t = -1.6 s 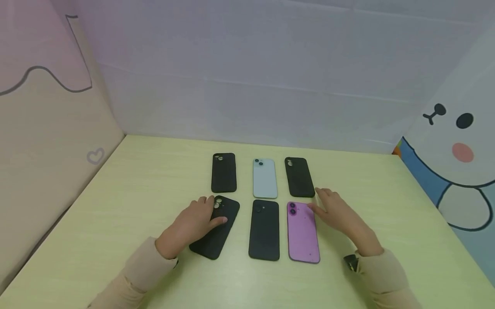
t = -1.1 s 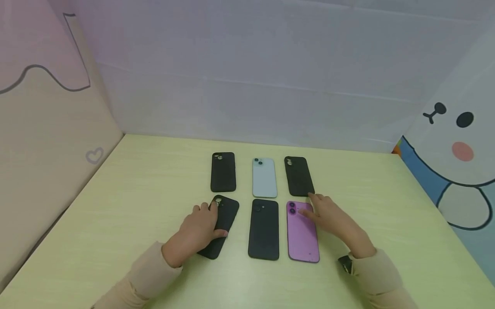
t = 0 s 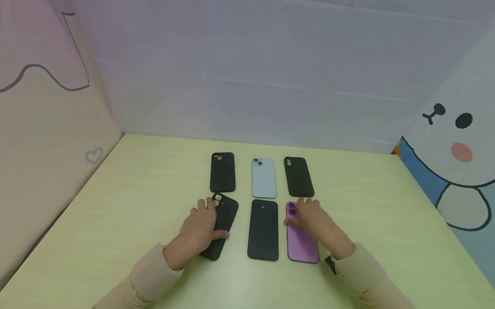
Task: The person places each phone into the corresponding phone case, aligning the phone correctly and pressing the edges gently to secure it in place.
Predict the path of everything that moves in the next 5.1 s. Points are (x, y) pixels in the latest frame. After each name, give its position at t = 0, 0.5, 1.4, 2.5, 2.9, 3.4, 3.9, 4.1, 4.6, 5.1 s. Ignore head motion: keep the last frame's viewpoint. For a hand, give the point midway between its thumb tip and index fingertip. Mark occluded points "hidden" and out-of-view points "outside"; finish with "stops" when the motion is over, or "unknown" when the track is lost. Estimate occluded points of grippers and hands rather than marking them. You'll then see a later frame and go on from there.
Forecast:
black phone case: (217, 227) (217, 226) (217, 226) (218, 226) (218, 226) (220, 220) (225, 210) (229, 208) (237, 205) (244, 205)
pink phone: (302, 232) (302, 232) (300, 234) (301, 232) (301, 231) (300, 229) (297, 222) (295, 220) (288, 213) (282, 210)
left hand: (218, 218) (218, 216) (217, 213) (217, 208) (217, 206) (217, 198) (217, 193) (220, 192) (228, 191) (234, 192)
right hand: (293, 214) (292, 215) (296, 211) (307, 211) (307, 208) (307, 204) (305, 198) (303, 195) (298, 189) (292, 186)

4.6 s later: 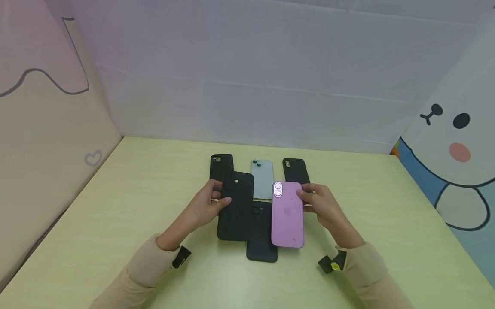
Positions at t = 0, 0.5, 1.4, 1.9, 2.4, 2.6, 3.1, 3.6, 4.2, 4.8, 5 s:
black phone case: (236, 206) (243, 207) (252, 209) (255, 209) (255, 209) (255, 209) (256, 209) (256, 210) stops
pink phone: (287, 215) (281, 211) (274, 211) (274, 211) (273, 210) (273, 209) (273, 209) (274, 210) (274, 212) hidden hidden
left hand: (226, 192) (233, 193) (242, 197) (246, 197) (246, 198) (246, 199) (246, 199) (248, 200) (248, 200) (248, 204) (248, 206)
right hand: (297, 190) (291, 187) (284, 186) (281, 187) (277, 186) (275, 186) (272, 185) (271, 186) stops

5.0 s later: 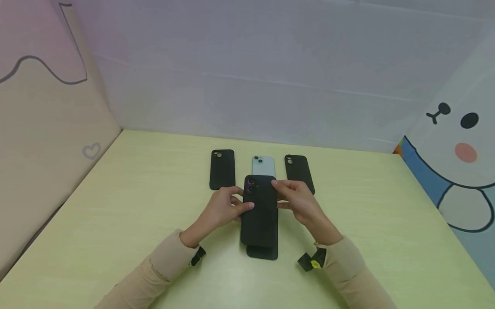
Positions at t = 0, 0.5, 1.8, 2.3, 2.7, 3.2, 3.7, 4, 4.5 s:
black phone case: (259, 211) (259, 211) (264, 195) (264, 195) (264, 194) (265, 194) (264, 189) (263, 186) (263, 183)
left hand: (250, 203) (250, 203) (246, 211) (244, 208) (244, 206) (243, 205) (244, 196) stops
right hand: (270, 185) (271, 185) (283, 172) (286, 173) (287, 174) (287, 173) (287, 172) (290, 172) (291, 169)

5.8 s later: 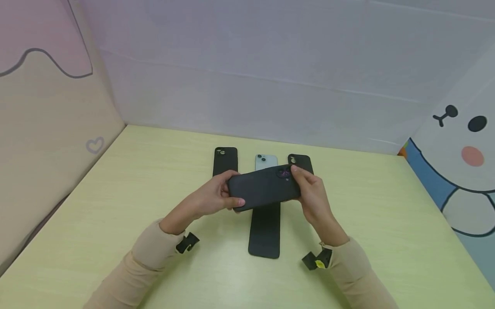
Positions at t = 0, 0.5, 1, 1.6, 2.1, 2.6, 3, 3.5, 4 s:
black phone case: (264, 187) (265, 190) (265, 191) (261, 184) (253, 183) (253, 179) (253, 178) (248, 188) (258, 173)
left hand: (243, 191) (244, 194) (244, 195) (231, 174) (225, 163) (225, 161) (226, 162) (227, 165) (247, 184)
right hand: (289, 167) (289, 170) (291, 173) (291, 175) (277, 187) (279, 186) (276, 188) (266, 205) (271, 191)

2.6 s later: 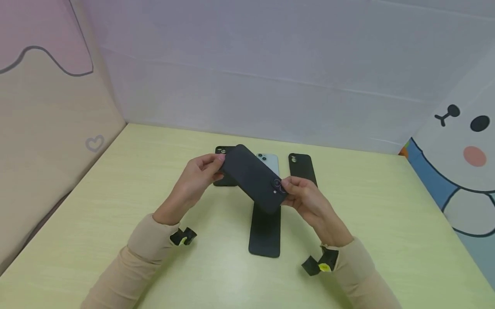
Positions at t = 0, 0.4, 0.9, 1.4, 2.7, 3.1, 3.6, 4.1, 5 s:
black phone case: (254, 179) (254, 177) (249, 187) (258, 172) (266, 194) (262, 190) (256, 186) (257, 198) (259, 185)
left hand: (225, 160) (227, 161) (228, 164) (247, 183) (248, 203) (240, 191) (232, 180) (234, 185) (234, 179)
right hand: (279, 185) (277, 187) (267, 205) (271, 190) (289, 174) (290, 175) (284, 176) (281, 180) (285, 177)

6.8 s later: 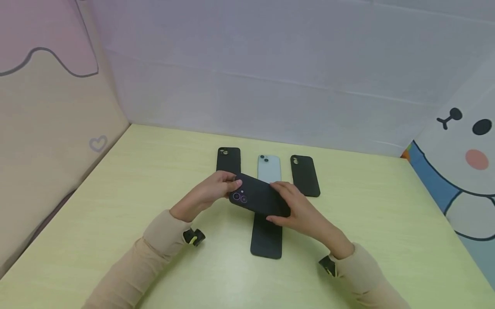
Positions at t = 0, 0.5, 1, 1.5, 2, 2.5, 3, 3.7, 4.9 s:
black phone case: (260, 196) (266, 195) (287, 194) (305, 204) (312, 217) (313, 221) (313, 222) (311, 223) (310, 225)
left hand: (242, 184) (247, 181) (235, 172) (228, 164) (226, 164) (230, 167) (231, 167) (229, 166) (225, 162)
right hand: (268, 202) (275, 202) (293, 202) (312, 210) (320, 222) (320, 228) (320, 230) (318, 232) (294, 195)

